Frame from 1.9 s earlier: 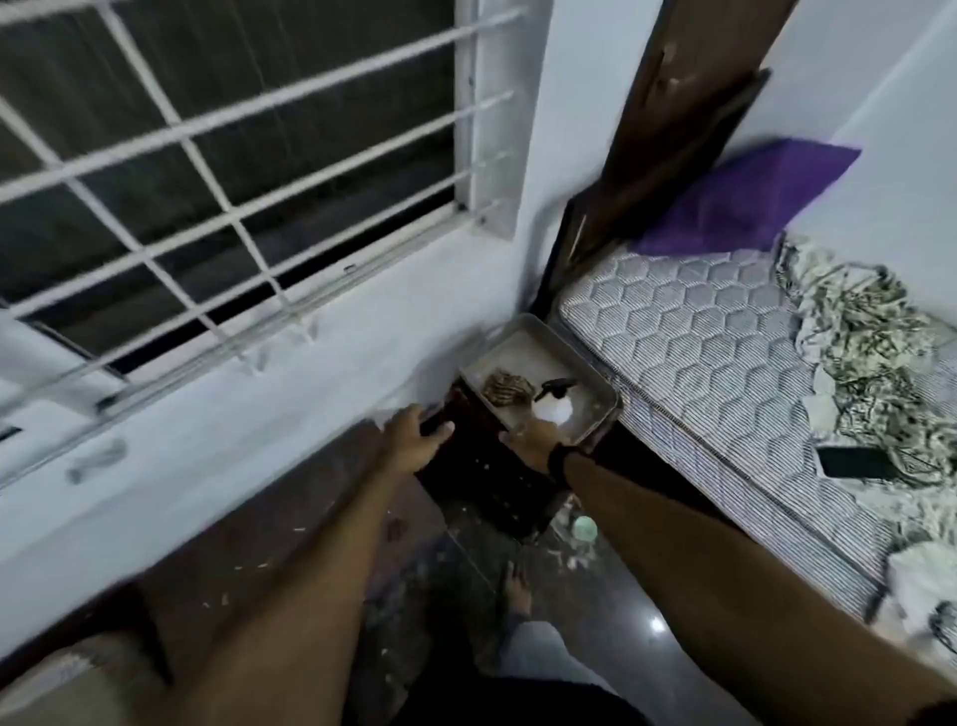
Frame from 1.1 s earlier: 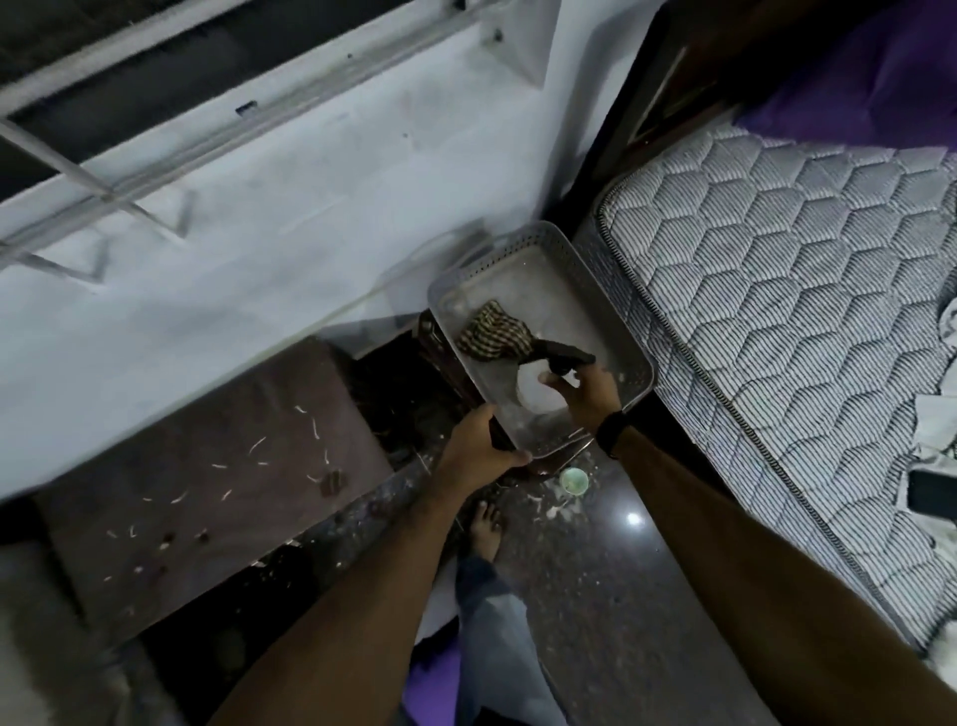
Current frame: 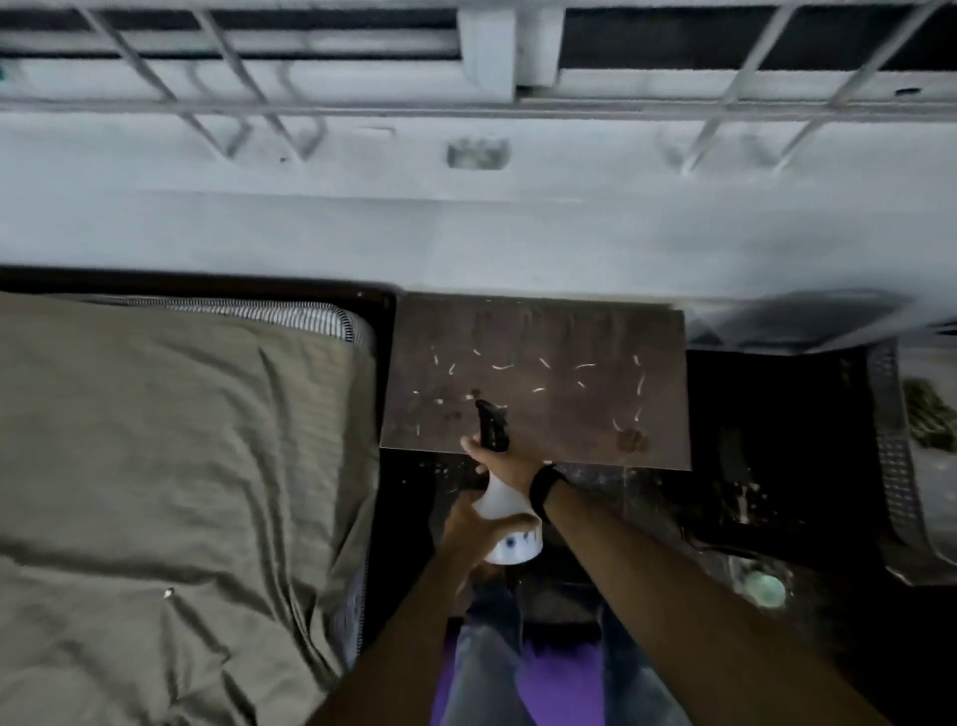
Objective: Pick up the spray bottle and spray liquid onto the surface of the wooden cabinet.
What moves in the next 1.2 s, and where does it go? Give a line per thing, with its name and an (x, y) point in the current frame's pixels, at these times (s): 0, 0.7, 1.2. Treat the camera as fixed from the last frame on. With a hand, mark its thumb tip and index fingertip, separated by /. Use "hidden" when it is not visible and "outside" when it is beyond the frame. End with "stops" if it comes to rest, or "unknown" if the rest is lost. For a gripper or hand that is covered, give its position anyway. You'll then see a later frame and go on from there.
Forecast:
white spray bottle with black trigger: (505, 501) (516, 485) (614, 491)
left hand: (539, 518)/(502, 503) (541, 507)/(517, 490) (638, 520)/(616, 497)
right hand: (462, 442)/(465, 448) (486, 425)/(496, 445) (586, 427)/(587, 448)

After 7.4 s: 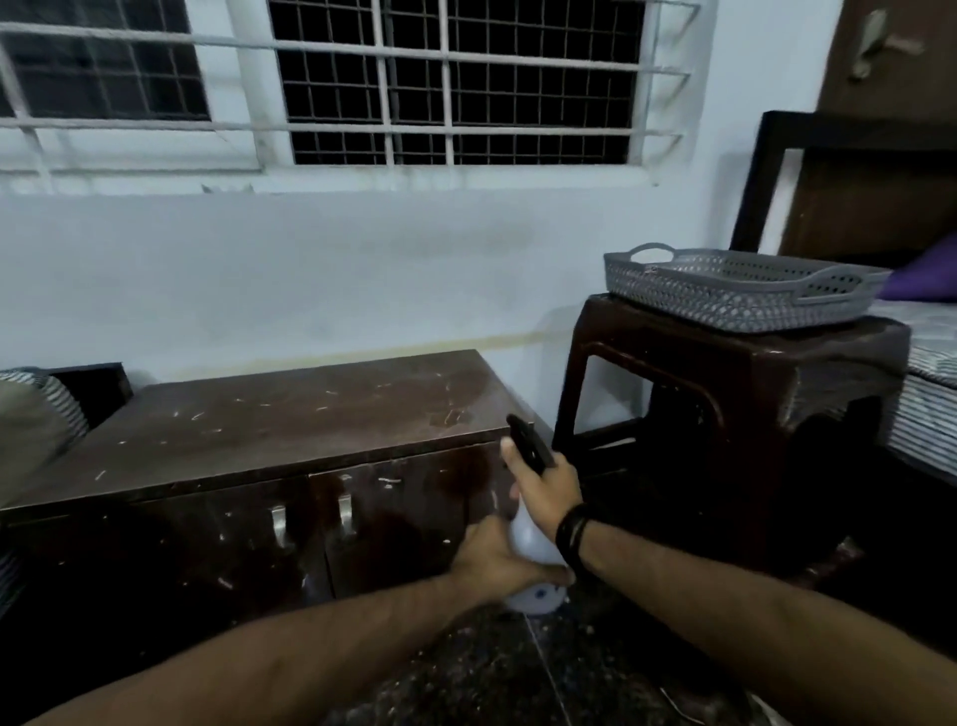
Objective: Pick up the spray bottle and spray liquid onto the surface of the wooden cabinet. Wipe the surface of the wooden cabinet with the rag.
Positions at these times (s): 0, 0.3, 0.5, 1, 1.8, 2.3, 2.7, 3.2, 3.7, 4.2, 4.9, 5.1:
white spray bottle with black trigger: (534, 539) (583, 373) (594, 313) (708, 177) (789, 285) (781, 282) stops
checkered beige and dark rag: hidden hidden (695, 278) (695, 278) (701, 291) (626, 203) (496, 252) (450, 318) (447, 396) (462, 408) (471, 402) (466, 396)
right hand: (505, 443)/(509, 480) (562, 270)/(558, 298) (579, 206)/(579, 237) (681, 106)/(687, 137) (754, 255)/(800, 255) (627, 196)/(639, 190) (500, 239)/(495, 236) (442, 295)/(452, 298) (443, 406)/(454, 390) (457, 376)/(463, 370) (456, 386)/(460, 382) (465, 388)/(474, 394)

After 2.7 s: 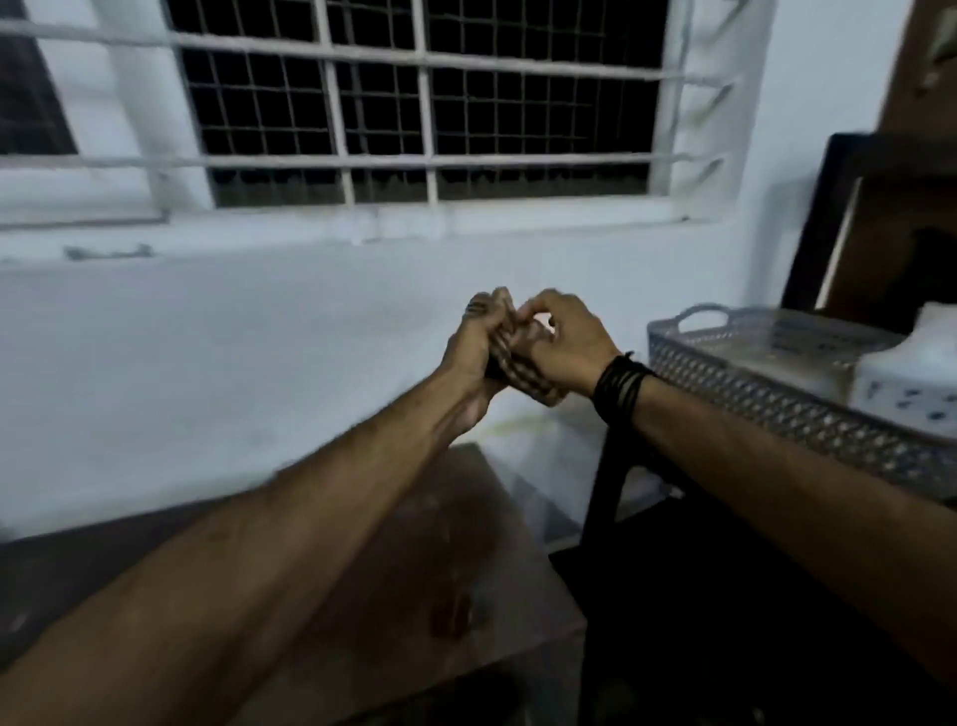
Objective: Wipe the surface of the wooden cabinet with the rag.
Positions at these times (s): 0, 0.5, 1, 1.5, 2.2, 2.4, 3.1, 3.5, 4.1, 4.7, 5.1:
checkered beige and dark rag: (516, 352) (451, 458) (450, 572) (477, 614) (482, 560) (476, 559) (461, 529) (448, 471) (475, 552) (480, 570) (466, 515)
left hand: (503, 301)/(518, 319) (430, 427)/(429, 440) (404, 530)/(407, 510) (455, 571)/(455, 550) (453, 542)/(445, 503) (451, 536)/(444, 499) (446, 538)/(439, 497) (434, 476)/(427, 450) (457, 574)/(447, 525) (479, 586)/(471, 531) (463, 523)/(455, 485)
right hand: (521, 331)/(512, 324) (437, 426)/(452, 423) (445, 599)/(459, 559) (471, 583)/(479, 566) (461, 545)/(463, 523) (477, 563)/(490, 570) (453, 533)/(457, 493) (439, 470)/(445, 445) (470, 562)/(470, 514) (486, 576)/(479, 528) (466, 514)/(461, 480)

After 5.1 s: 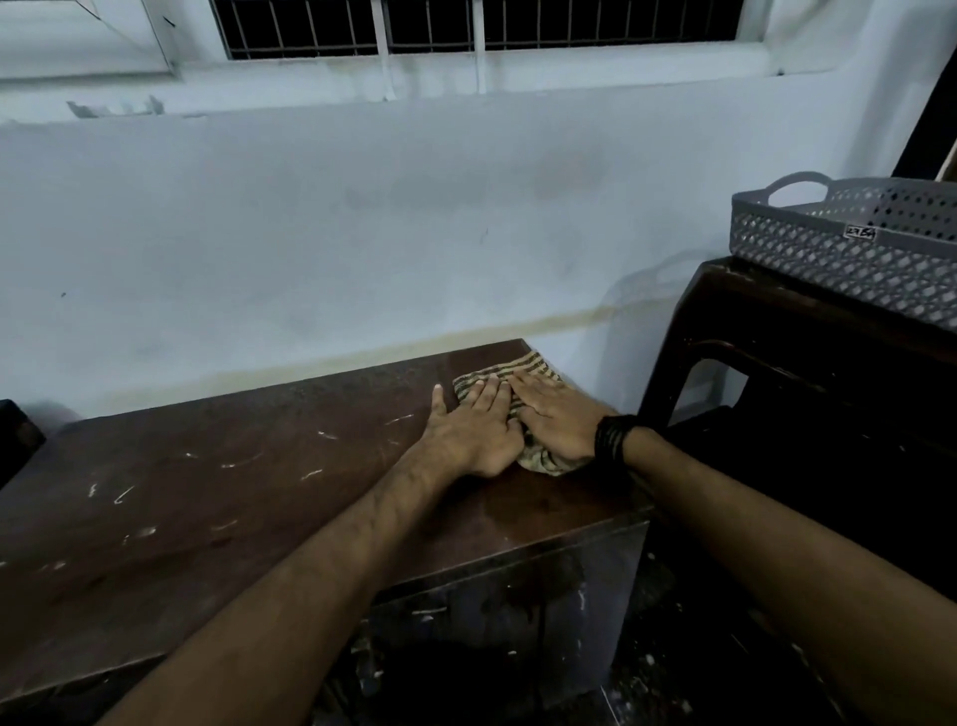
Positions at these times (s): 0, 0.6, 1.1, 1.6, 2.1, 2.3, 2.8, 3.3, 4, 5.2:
checkered beige and dark rag: (517, 407) (500, 374) (565, 473) (568, 494) (434, 518) (400, 524) (423, 437) (414, 381) (399, 460) (364, 464)
left hand: (516, 413)/(504, 377) (496, 382)/(484, 353) (563, 484)/(546, 436) (598, 560)/(565, 494) (441, 591)/(427, 531) (419, 603)/(395, 542) (438, 426)/(423, 399) (422, 372)/(408, 359) (340, 479)/(338, 438) (292, 498)/(298, 459)
right hand: (518, 405)/(511, 373) (502, 372)/(499, 350) (596, 441)/(566, 436) (609, 533)/(588, 478) (463, 579)/(460, 514) (430, 598)/(426, 527) (436, 427)/(426, 390) (419, 375)/(414, 350) (347, 446)/(365, 399) (312, 467)/(322, 414)

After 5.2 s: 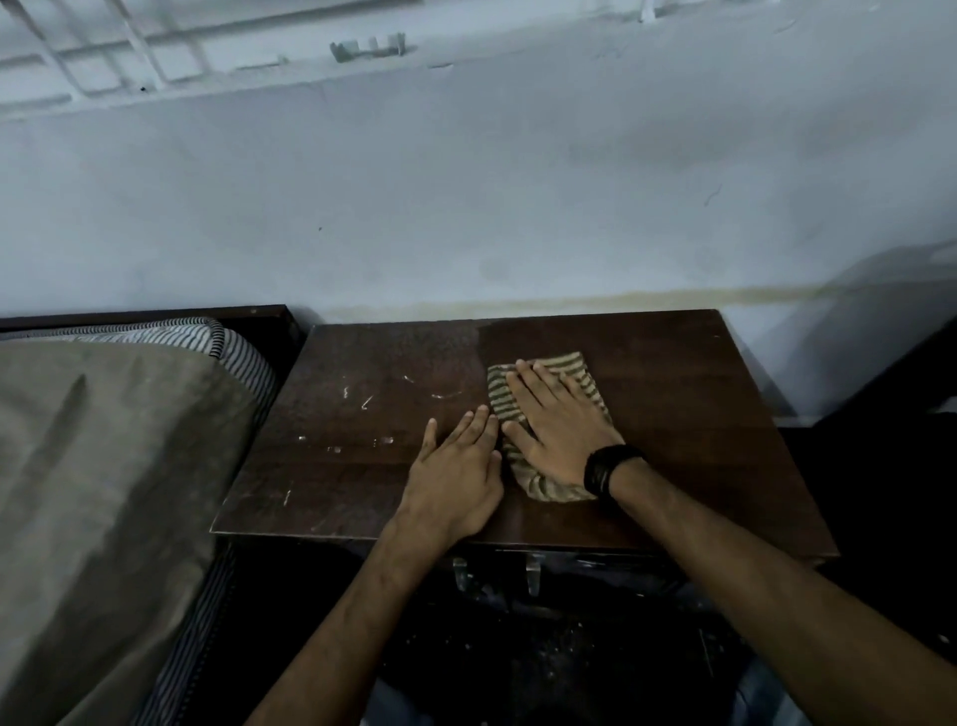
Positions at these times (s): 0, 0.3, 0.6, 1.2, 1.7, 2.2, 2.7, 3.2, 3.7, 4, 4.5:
checkered beige and dark rag: (547, 425) (557, 463) (549, 445) (523, 467) (499, 490) (336, 488) (376, 483) (265, 484) (284, 474) (298, 424) (325, 364)
left hand: (495, 449)/(495, 410) (491, 440)/(491, 408) (470, 476)/(451, 423) (511, 487)/(508, 432) (486, 563)/(486, 501) (323, 555)/(322, 496) (371, 546)/(366, 487) (269, 536)/(252, 470) (276, 517)/(283, 455) (294, 438)/(293, 400) (313, 370)/(311, 343)
right hand: (507, 421)/(514, 370) (509, 454)/(517, 395) (501, 430)/(513, 385) (531, 463)/(513, 410) (490, 543)/(493, 473) (327, 532)/(324, 465) (368, 534)/(366, 463) (253, 506)/(252, 453) (274, 482)/(274, 436) (291, 416)/(289, 379) (308, 355)/(310, 327)

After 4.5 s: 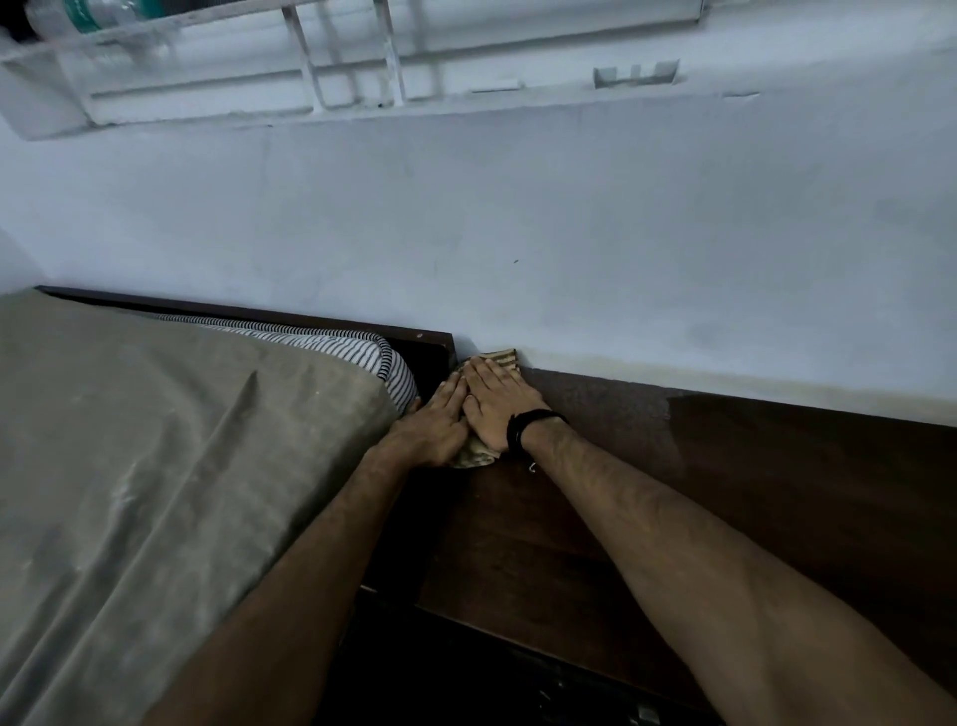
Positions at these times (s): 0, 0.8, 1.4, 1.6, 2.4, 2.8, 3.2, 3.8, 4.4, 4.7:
checkered beige and dark rag: (481, 406) (517, 480) (531, 454) (527, 415) (591, 424) (664, 457) (662, 431) (592, 414) (499, 396) (479, 431)
left hand: (473, 412)/(468, 379) (504, 504)/(503, 446) (526, 471)/(521, 420) (527, 432)/(519, 387) (588, 437)/(586, 390) (658, 476)/(654, 419) (652, 445)/(656, 394) (579, 415)/(588, 372) (492, 403)/(490, 368) (469, 446)/(468, 405)
right hand: (467, 394)/(470, 362) (509, 475)/(512, 427) (526, 445)/(526, 401) (525, 406)/(525, 370) (591, 417)/(592, 379) (679, 458)/(662, 408) (657, 423)/(662, 384) (584, 399)/(596, 365) (494, 390)/(501, 358) (473, 431)/(480, 392)

